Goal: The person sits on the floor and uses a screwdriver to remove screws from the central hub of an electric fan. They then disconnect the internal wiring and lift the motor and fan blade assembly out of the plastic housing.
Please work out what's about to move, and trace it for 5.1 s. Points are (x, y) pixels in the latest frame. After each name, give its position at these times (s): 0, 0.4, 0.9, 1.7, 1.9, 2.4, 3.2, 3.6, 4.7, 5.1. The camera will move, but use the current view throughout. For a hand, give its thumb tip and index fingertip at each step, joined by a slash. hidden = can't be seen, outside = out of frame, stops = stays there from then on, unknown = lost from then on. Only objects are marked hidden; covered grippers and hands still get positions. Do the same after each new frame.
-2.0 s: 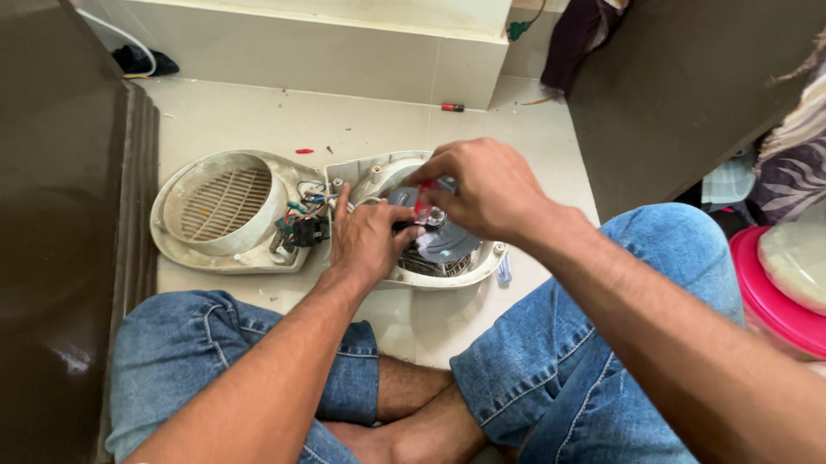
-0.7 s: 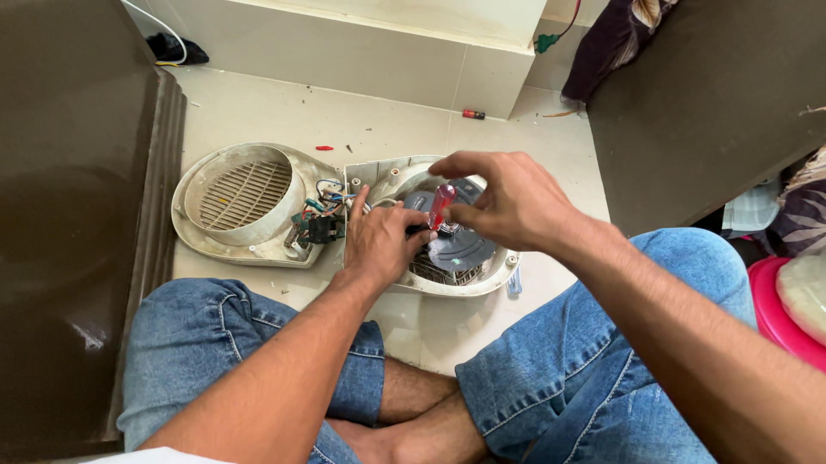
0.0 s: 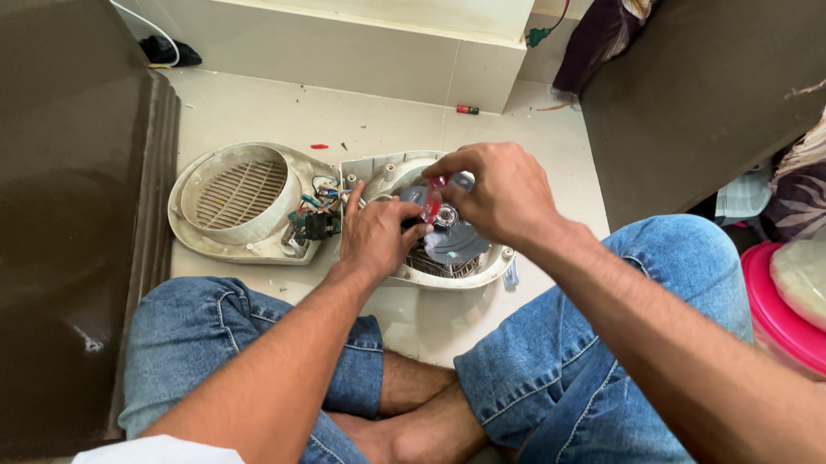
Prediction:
right hand: (441, 191)/(432, 174) (464, 200)/(432, 172) (425, 187)/(451, 180) (426, 178)/(462, 165) (427, 183)/(452, 180) (428, 190)/(433, 150) (444, 192)/(426, 179) (425, 183)/(447, 151) (431, 182)/(464, 159) (459, 188)/(429, 177)

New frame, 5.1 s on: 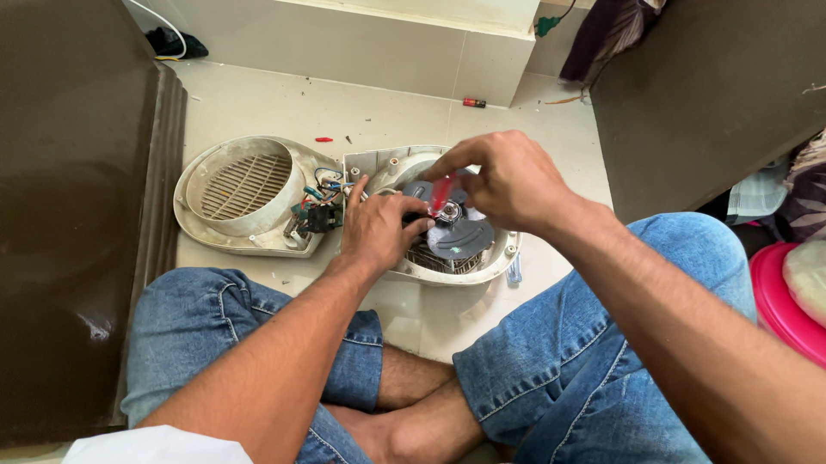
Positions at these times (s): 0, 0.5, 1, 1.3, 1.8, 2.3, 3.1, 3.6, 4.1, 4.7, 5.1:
red-handled screwdriver: (439, 196) (437, 193) (473, 151) (474, 149) (466, 152) (461, 155) (439, 178) (439, 187) (438, 179) stops
left hand: (430, 223)/(427, 213) (430, 224)/(425, 213) (427, 227)/(426, 195) (430, 236)/(417, 186) (424, 235)/(407, 223) (426, 238)/(404, 201) (427, 242)/(423, 193) (423, 242)/(423, 191) (424, 242)/(421, 172) (422, 235)/(421, 145) (423, 235)/(421, 148)
right hand: (462, 181)/(432, 169) (433, 192)/(451, 177) (484, 131)/(496, 122) (487, 129)/(498, 116) (478, 132)/(491, 120) (471, 133)/(481, 125) (445, 177)/(445, 158) (447, 193)/(449, 173) (441, 180)/(446, 162) (446, 179)/(452, 161) (446, 173)/(450, 154)

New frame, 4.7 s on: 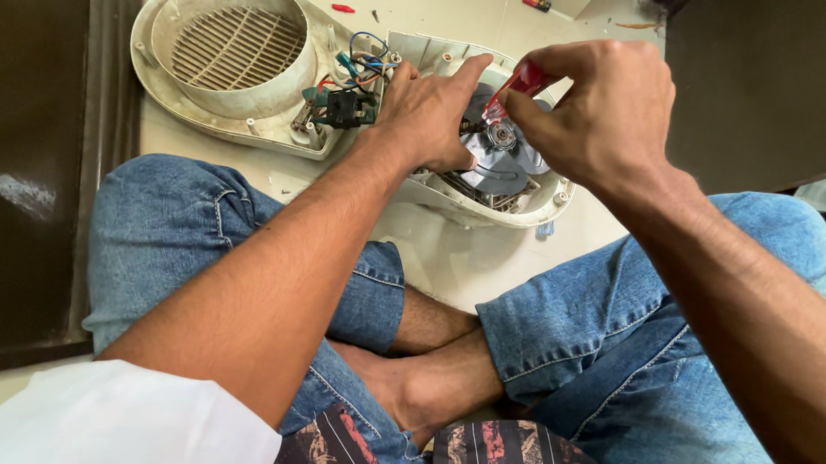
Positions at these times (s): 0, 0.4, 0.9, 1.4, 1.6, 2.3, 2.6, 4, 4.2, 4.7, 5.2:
red-handled screwdriver: (507, 95) (509, 93) (510, 90) (495, 99) (493, 90) (501, 93) (502, 93) (483, 106) (491, 95) (497, 93) (497, 92)
left hand: (458, 165)/(479, 54) (459, 165)/(477, 58) (457, 164)/(475, 64) (481, 135)/(478, 110) (472, 132)/(471, 116) (458, 132)/(469, 114) (469, 130)/(470, 113) (466, 137)/(466, 116) stops
right hand: (517, 98)/(527, 76) (518, 90)/(528, 65) (519, 90)/(525, 64) (514, 102)/(507, 72) (501, 104)/(506, 83) (514, 81)/(512, 54) (516, 76)/(510, 55) (482, 88)/(513, 100) (486, 96)/(515, 82) (501, 101)/(504, 77) (492, 69)/(530, 85)

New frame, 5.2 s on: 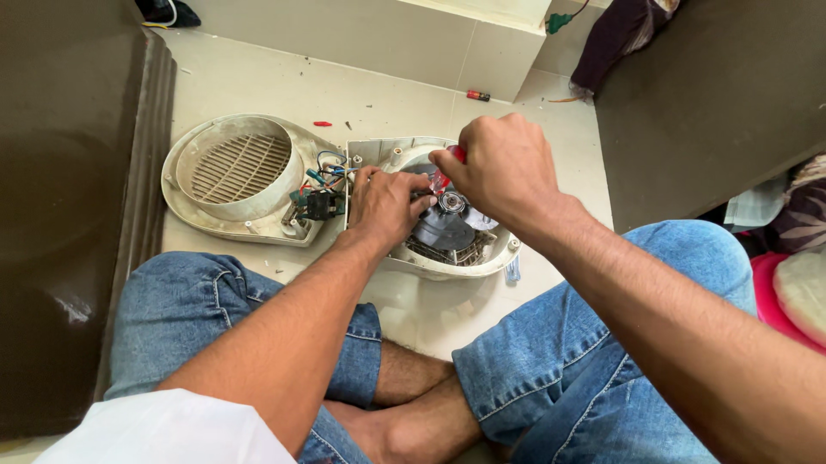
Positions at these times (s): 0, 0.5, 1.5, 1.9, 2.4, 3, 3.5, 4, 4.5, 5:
right hand: (436, 156)/(470, 163) (454, 169)/(452, 158) (430, 160)/(464, 164) (459, 167)/(465, 152) (464, 178)/(442, 152) (447, 161)/(474, 163) (468, 173)/(452, 155) (441, 162)/(479, 166) (476, 176)/(459, 158) (448, 157)/(480, 160)

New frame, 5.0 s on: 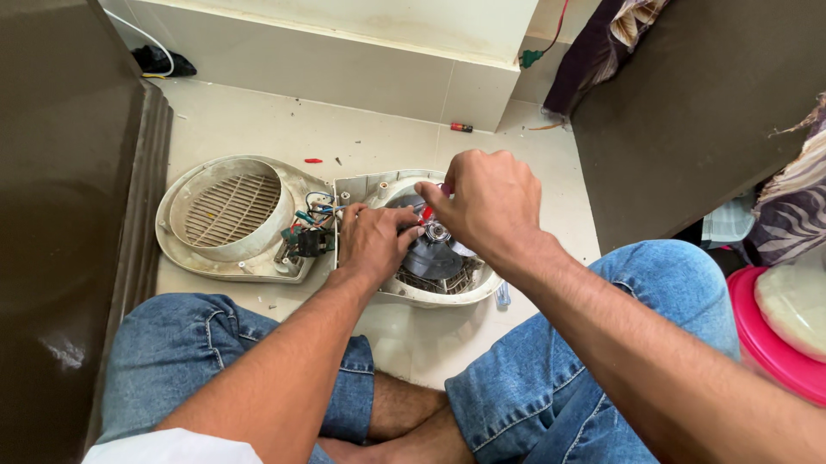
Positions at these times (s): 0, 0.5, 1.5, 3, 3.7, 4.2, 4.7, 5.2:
right hand: (421, 191)/(453, 192) (449, 214)/(429, 200) (458, 217)/(421, 204) (422, 184)/(453, 186) (429, 212)/(415, 175) (424, 195)/(439, 185) (447, 211)/(425, 191) (432, 188)/(458, 191)

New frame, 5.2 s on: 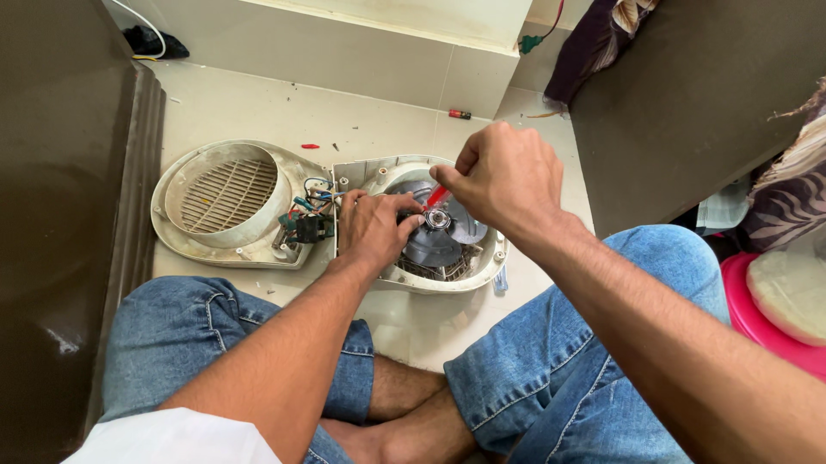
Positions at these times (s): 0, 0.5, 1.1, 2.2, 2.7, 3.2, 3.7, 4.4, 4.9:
red-handled screwdriver: (438, 196) (440, 197) (430, 191) (438, 198) (430, 191) (438, 183) (436, 187) (425, 186) (428, 193)
left hand: (423, 218)/(420, 212) (420, 217)/(418, 215) (418, 229)/(412, 197) (426, 233)/(407, 181) (428, 239)/(402, 184) stops
right hand: (437, 175)/(463, 178) (466, 198)/(435, 186) (450, 190)/(424, 182) (452, 211)/(447, 188) (436, 198)/(439, 176) (441, 190)/(447, 169) (442, 197)/(444, 177) (413, 197)/(438, 177) (437, 199)/(425, 178)

